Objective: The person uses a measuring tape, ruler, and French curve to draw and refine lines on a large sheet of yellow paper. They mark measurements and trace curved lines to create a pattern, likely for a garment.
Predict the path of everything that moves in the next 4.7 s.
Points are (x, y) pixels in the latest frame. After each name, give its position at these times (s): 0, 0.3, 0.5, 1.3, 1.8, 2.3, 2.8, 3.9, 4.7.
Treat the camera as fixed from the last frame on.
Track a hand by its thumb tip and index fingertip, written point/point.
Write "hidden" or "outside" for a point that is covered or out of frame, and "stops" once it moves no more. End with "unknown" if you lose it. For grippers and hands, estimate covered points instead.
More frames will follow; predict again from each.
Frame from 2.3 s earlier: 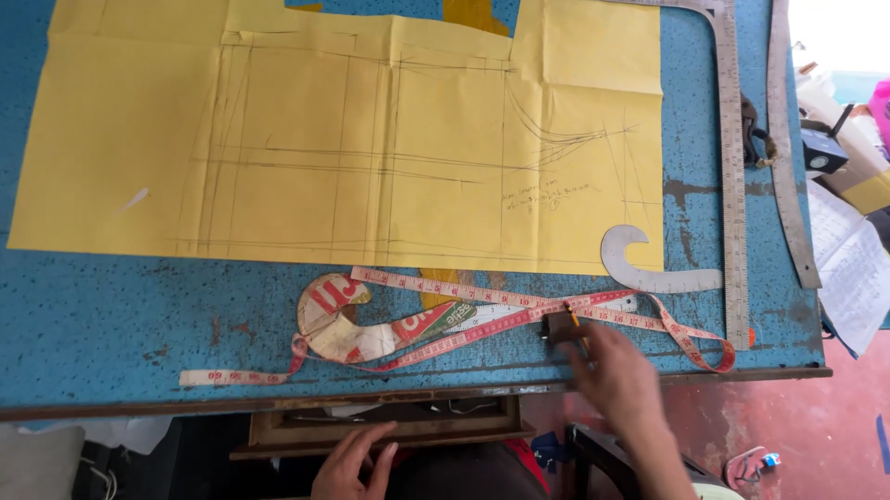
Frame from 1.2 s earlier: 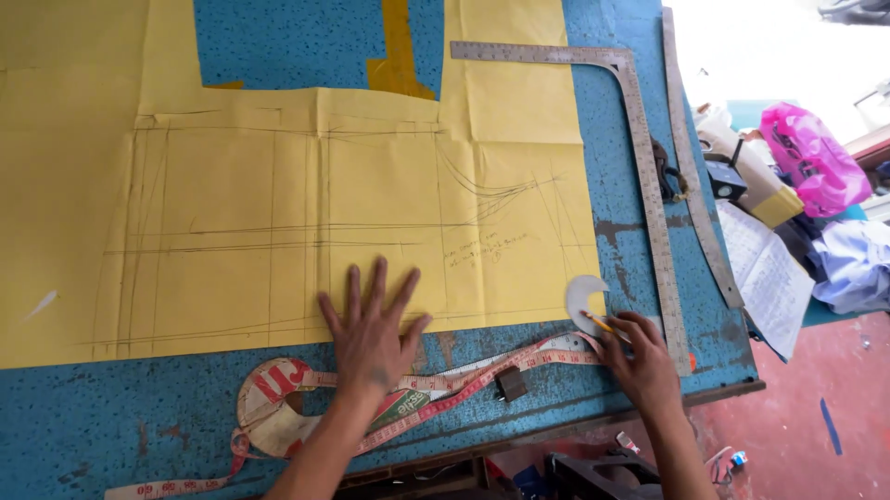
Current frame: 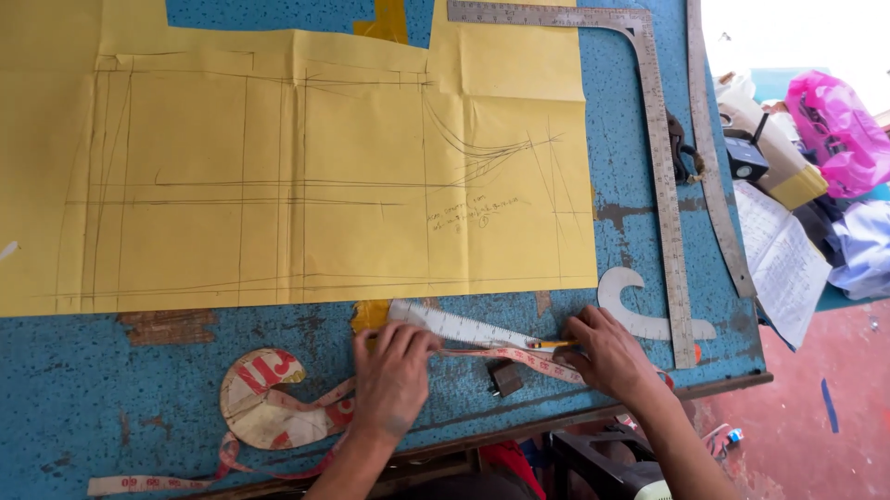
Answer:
yellow pencil: (553, 343) (547, 342) (538, 348) (532, 345) (594, 323) (610, 323) (634, 307) (619, 221) (616, 222)
red and white measuring tape: (480, 353) (478, 349) (457, 359) (383, 336) stops
short steel ruler: (466, 329) (463, 314) (463, 319) (466, 315) (543, 275) (566, 238) (561, 238) stops
left hand: (429, 361)/(437, 345) (385, 352)/(392, 343) (340, 353)/(353, 342) (460, 291)/(405, 269) (539, 229)/(517, 181) (564, 210)/(531, 150) (558, 211)/(534, 149) stops
right hand: (557, 356)/(570, 341) (555, 352)/(567, 342) (536, 365)/(555, 347) (533, 363)/(552, 345) (587, 332)/(595, 296) (608, 335)/(613, 293) (632, 312)/(624, 288) (598, 214)/(587, 208) (593, 210)/(583, 205)

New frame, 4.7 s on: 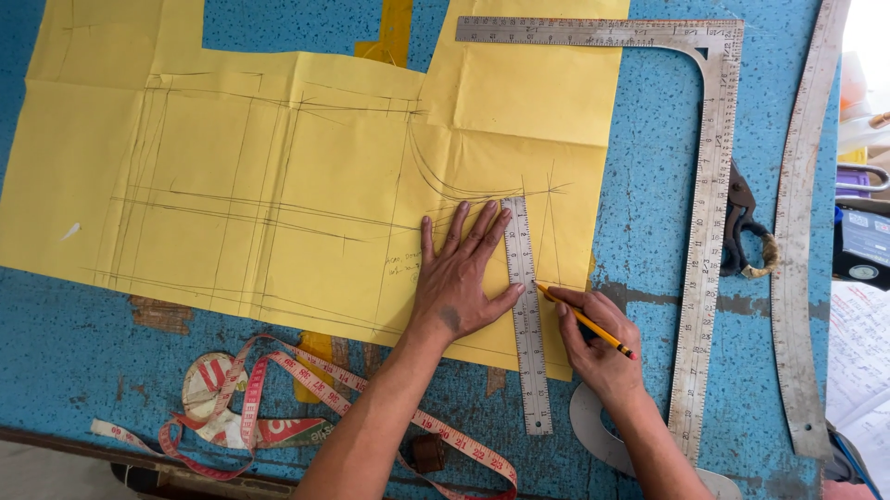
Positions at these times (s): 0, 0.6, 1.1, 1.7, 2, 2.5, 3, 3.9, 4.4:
yellow pencil: (587, 322) (605, 331) (624, 329) (629, 336) (626, 336) (621, 335) (620, 336) (612, 335) (587, 325)
short steel ruler: (527, 315) (527, 316) (545, 315) (551, 311) (549, 312) (550, 312) (551, 314) (525, 316) (524, 317)
left hand: (519, 288)/(507, 210) (521, 287)/(505, 210) (542, 287)/(524, 206) (546, 284)/(530, 205) (546, 284)/(531, 204) (546, 285)/(531, 205) (547, 285)/(531, 204) (522, 287)/(505, 209) (521, 288)/(505, 209)
right hand: (562, 300)/(549, 291) (584, 313)/(574, 302) (599, 310)/(589, 296) (607, 319)/(598, 298) (601, 318)/(592, 299) (597, 318)/(586, 300) (597, 317)/(588, 300) (588, 321)/(580, 301) (557, 309)/(552, 297)

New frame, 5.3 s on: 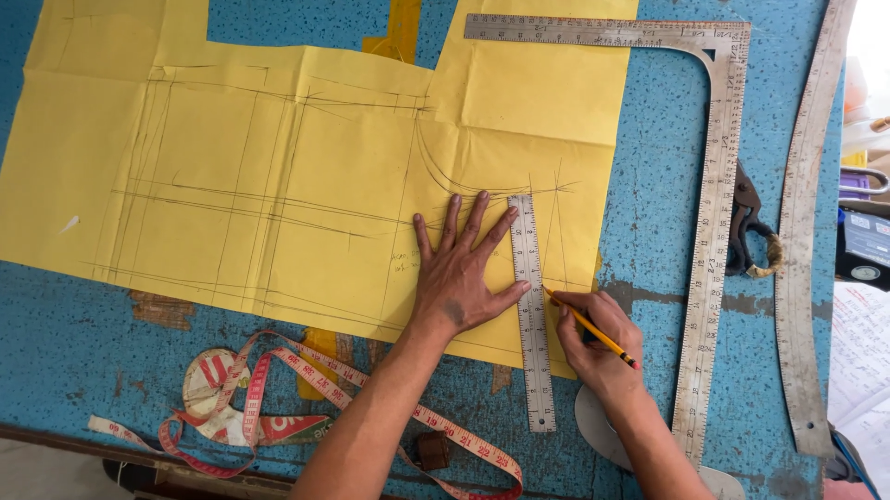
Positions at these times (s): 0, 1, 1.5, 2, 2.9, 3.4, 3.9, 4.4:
yellow pencil: (591, 328) (617, 329) (591, 395) (574, 402) (604, 431) (630, 394) (609, 390) (597, 398)
short steel ruler: (531, 312) (519, 314) (417, 292) (398, 303) (336, 278) stops
metal French curve: (590, 421) (590, 421) (590, 421) (590, 421) (583, 419) (598, 418) (573, 409) (558, 411)
left hand: (526, 284)/(514, 207) (516, 285)/(504, 210) (432, 310)/(420, 262) (422, 345)/(414, 301) (336, 374)/(329, 345) (561, 461)/(550, 416) (576, 447)/(546, 390) (568, 431)/(534, 382)
right hand: (565, 305)/(555, 299) (593, 308)/(582, 297) (556, 377)/(548, 365) (546, 381)/(540, 371) (585, 416)/(581, 387) (607, 406)/(618, 379) (607, 413)/(597, 367) (579, 401)/(588, 377)

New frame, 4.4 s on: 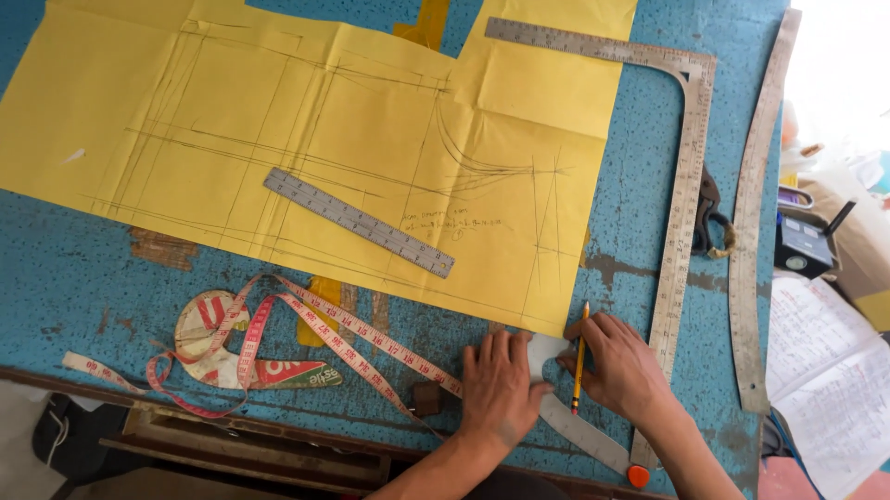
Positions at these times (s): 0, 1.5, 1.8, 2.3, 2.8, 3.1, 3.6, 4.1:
yellow pencil: (580, 358) (608, 299) (604, 294) stops
metal French curve: (542, 375) (538, 290) stops
left hand: (554, 385)/(527, 339) (525, 367)/(530, 330) (527, 368)/(538, 330) (538, 381)/(539, 333) (528, 378)/(532, 328) stops
right hand: (564, 361)/(572, 341) (590, 293)/(609, 277) (586, 287)/(597, 269) (589, 286)/(597, 270) (581, 287)/(593, 270) stops

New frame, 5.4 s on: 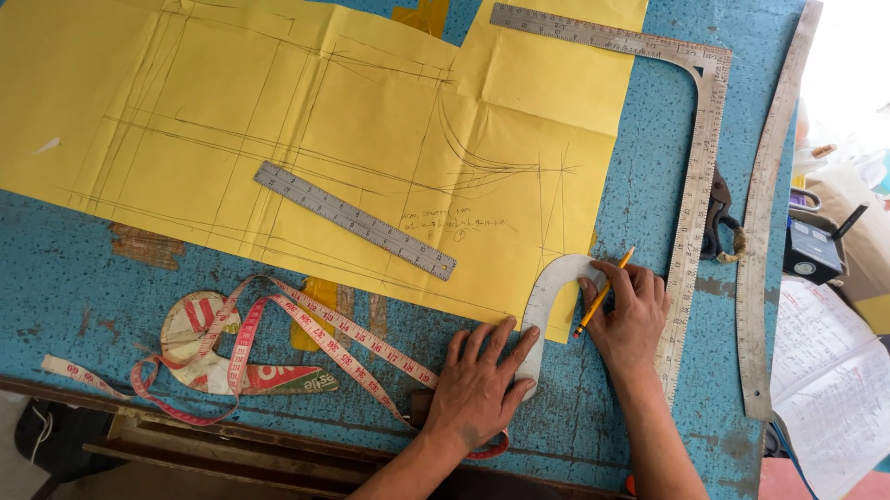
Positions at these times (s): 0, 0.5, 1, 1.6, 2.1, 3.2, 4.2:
yellow pencil: (604, 290) (604, 291) (613, 292) (625, 289) (623, 289) (617, 287) (610, 237)
right hand: (583, 281)/(599, 264) (583, 281)/(598, 264) (585, 280)/(578, 254) (596, 276)/(584, 258) (594, 276)/(582, 257) (590, 277)/(575, 259) (572, 252)/(572, 260)

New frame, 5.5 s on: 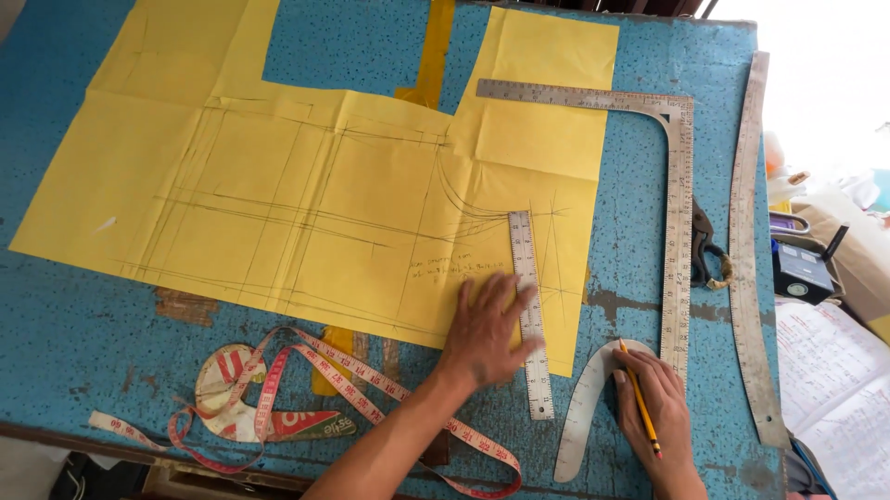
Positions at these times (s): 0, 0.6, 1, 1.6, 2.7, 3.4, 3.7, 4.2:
yellow pencil: (641, 400) (644, 402) (640, 396) (599, 369) (577, 327) (572, 326) (572, 324) (612, 384)
metal French curve: (592, 386) (592, 389) (591, 387) (580, 411) stops
left hand: (543, 337)/(533, 285) (535, 304)/(526, 248) (534, 304)/(526, 248) (531, 304)/(524, 248) (529, 303)/(525, 248) (528, 305)/(525, 248) (528, 304)/(524, 249) (548, 302)/(541, 245)
right hand: (618, 376)/(616, 353) (621, 380)/(620, 355) (618, 371)/(616, 346) (581, 353)/(581, 330) (557, 305)/(551, 300) (552, 302)/(544, 295) (552, 301)/(545, 295) (591, 358)/(587, 351)

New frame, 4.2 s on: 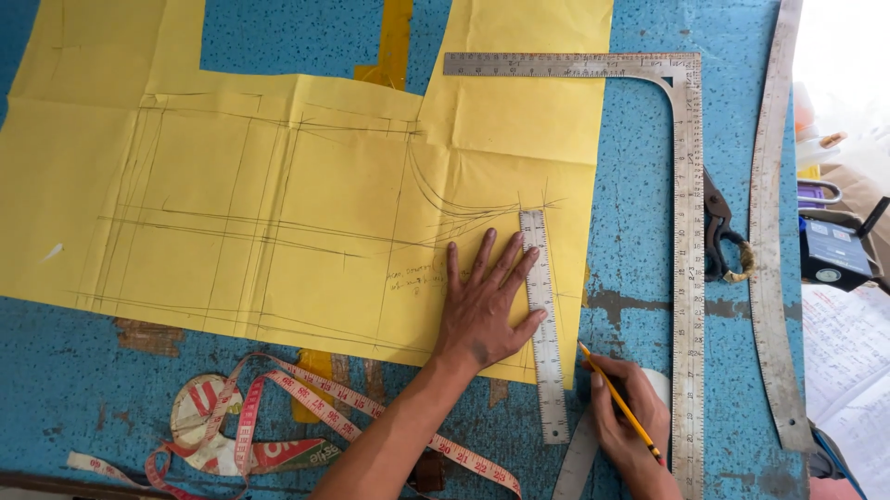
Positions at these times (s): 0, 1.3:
yellow pencil: (620, 403) (601, 335)
right hand: (596, 373)/(591, 363) (579, 312)/(571, 303)

